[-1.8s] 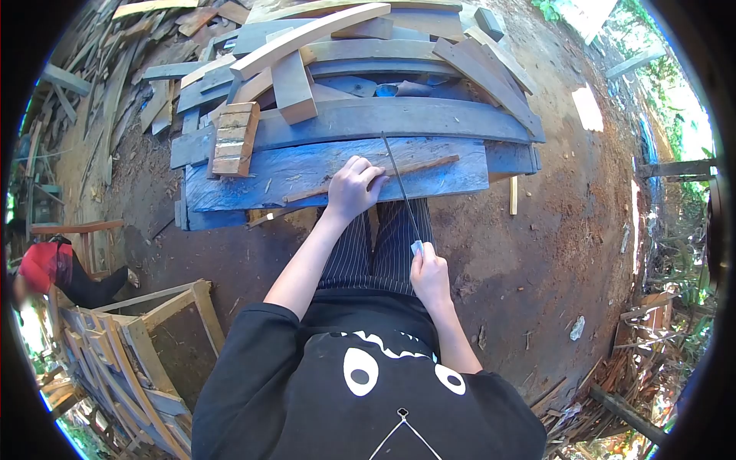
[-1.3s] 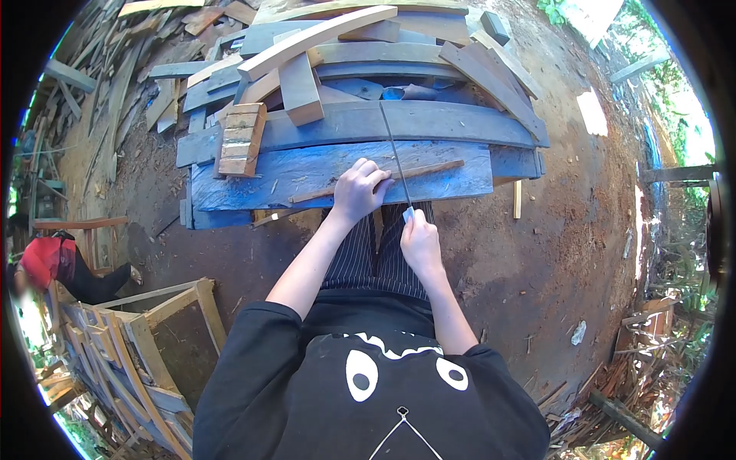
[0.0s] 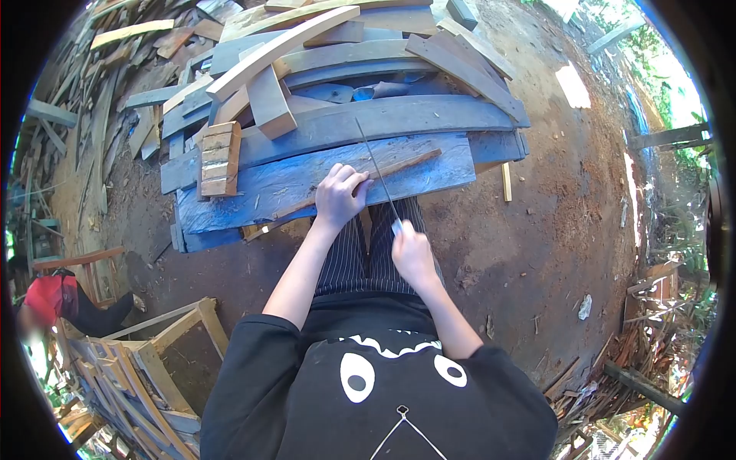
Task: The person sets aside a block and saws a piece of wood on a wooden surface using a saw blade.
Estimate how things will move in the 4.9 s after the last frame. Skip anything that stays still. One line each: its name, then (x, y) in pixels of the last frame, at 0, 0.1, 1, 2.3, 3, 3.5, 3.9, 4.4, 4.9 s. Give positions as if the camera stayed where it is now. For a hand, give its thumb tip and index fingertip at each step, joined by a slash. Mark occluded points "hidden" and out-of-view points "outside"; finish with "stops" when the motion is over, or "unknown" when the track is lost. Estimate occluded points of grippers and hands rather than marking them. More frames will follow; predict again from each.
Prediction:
saw blade with wrapped handle: (379, 176) (389, 198) (376, 167) (382, 179) (377, 172) (376, 166) (369, 153) stops
right hand: (398, 232)/(401, 233) (407, 253)/(410, 253) (395, 225)/(398, 227) (402, 236)/(405, 238) (396, 230)/(400, 231) (394, 223)/(398, 226) (390, 209)/(393, 212) (390, 214)/(395, 217) (392, 215)/(396, 218)

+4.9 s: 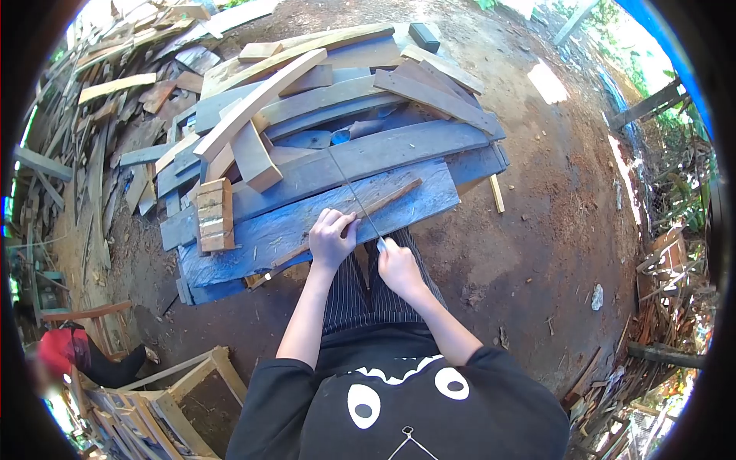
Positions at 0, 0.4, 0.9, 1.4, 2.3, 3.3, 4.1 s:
saw blade with wrapped handle: (355, 198) (371, 222) (368, 217) (367, 216) (376, 230) (372, 223) (377, 231)
right hand: (383, 250)/(387, 252) (395, 273)/(399, 275) (394, 269)/(397, 270) (392, 268)/(394, 269) (400, 280)/(402, 282) (395, 274)/(396, 275) (399, 281)/(401, 282)

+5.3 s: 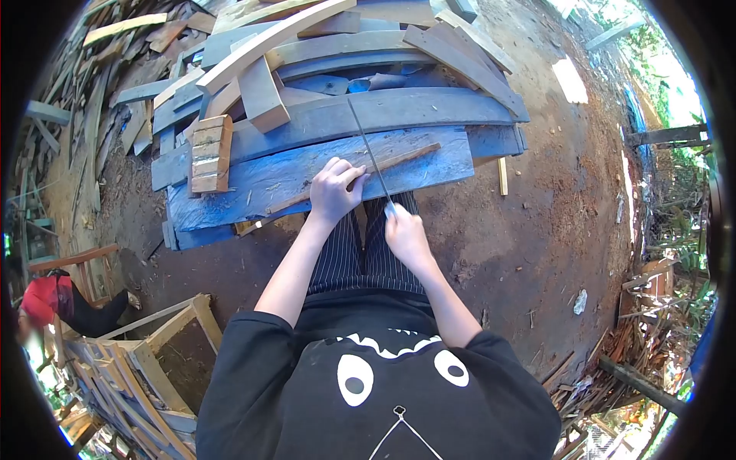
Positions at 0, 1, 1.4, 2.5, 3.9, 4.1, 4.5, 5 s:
saw blade with wrapped handle: (371, 156) (370, 154) (381, 181) (382, 214) (388, 193) (385, 183) stops
left hand: (365, 174)/(363, 171) (365, 173)/(363, 171) (365, 174)/(364, 172) (365, 173)/(362, 171) (361, 165)/(358, 163) (358, 159)/(355, 157) (360, 168)/(354, 159) (360, 171)/(354, 161)
right hand: (392, 214)/(392, 216) (391, 215)/(393, 217) (398, 237)/(399, 238) (390, 256)/(392, 257) (411, 249)/(415, 251) (409, 244)/(412, 247) (406, 243)/(410, 246) unknown

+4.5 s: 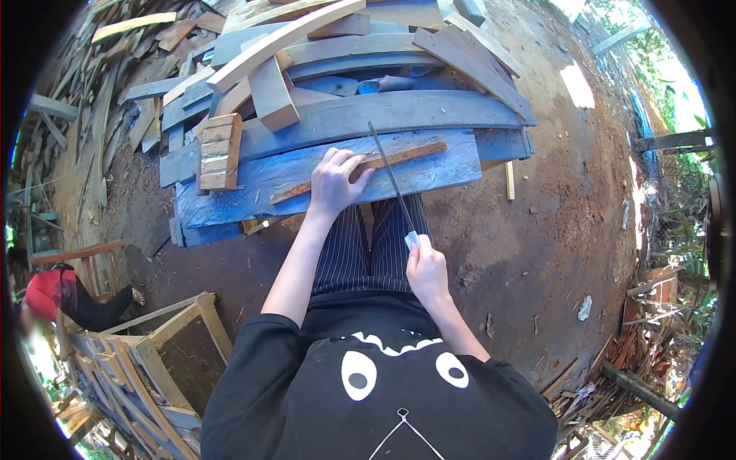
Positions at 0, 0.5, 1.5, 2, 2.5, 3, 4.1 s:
saw blade with wrapped handle: (393, 183) (392, 181) (388, 179) (383, 168) (382, 166) (380, 159) (393, 192)

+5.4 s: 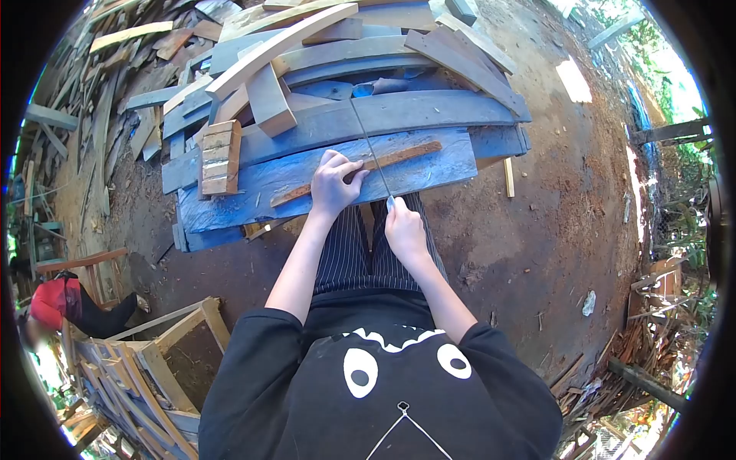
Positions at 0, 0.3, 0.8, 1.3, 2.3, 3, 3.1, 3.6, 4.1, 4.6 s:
saw blade with wrapped handle: (371, 151) (390, 189) (392, 194) (389, 190) (385, 179) (378, 164) (393, 198) (392, 200) (389, 192) (380, 172)
right hand: (393, 212)/(396, 212) (409, 242)/(411, 240) (411, 247)/(413, 247) (407, 243)/(409, 242) (406, 234)/(408, 235) (397, 223)/(401, 222) (408, 250)/(410, 248) (410, 254)/(414, 254) (403, 243)/(407, 243) (403, 229)/(406, 230)

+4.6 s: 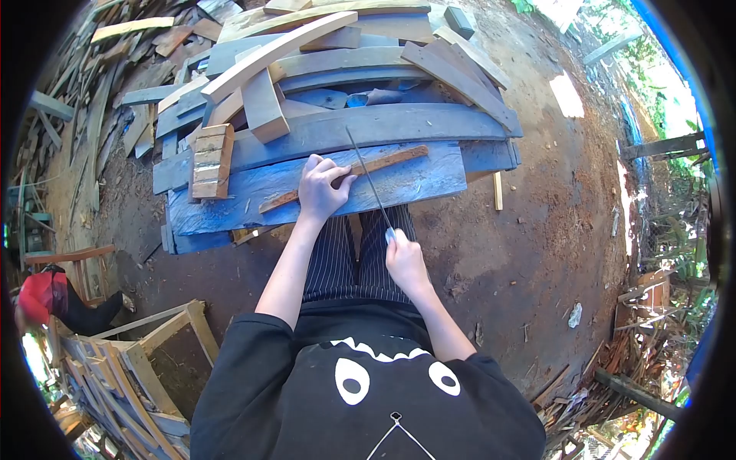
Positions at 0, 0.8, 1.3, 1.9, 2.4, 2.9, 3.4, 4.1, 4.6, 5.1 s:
saw blade with wrapped handle: (370, 183) (375, 192) (374, 193) (365, 169) (370, 184) (372, 187) (382, 207) (371, 185) (376, 215) (364, 163)
right hand: (390, 241)/(394, 242) (394, 246)/(396, 247) (392, 249)/(394, 250) (383, 225)/(386, 227) (387, 240)/(390, 242) (388, 242)/(391, 244) (397, 262)/(401, 265) (389, 240)/(392, 240) (384, 267)/(386, 269) (378, 219)/(380, 223)

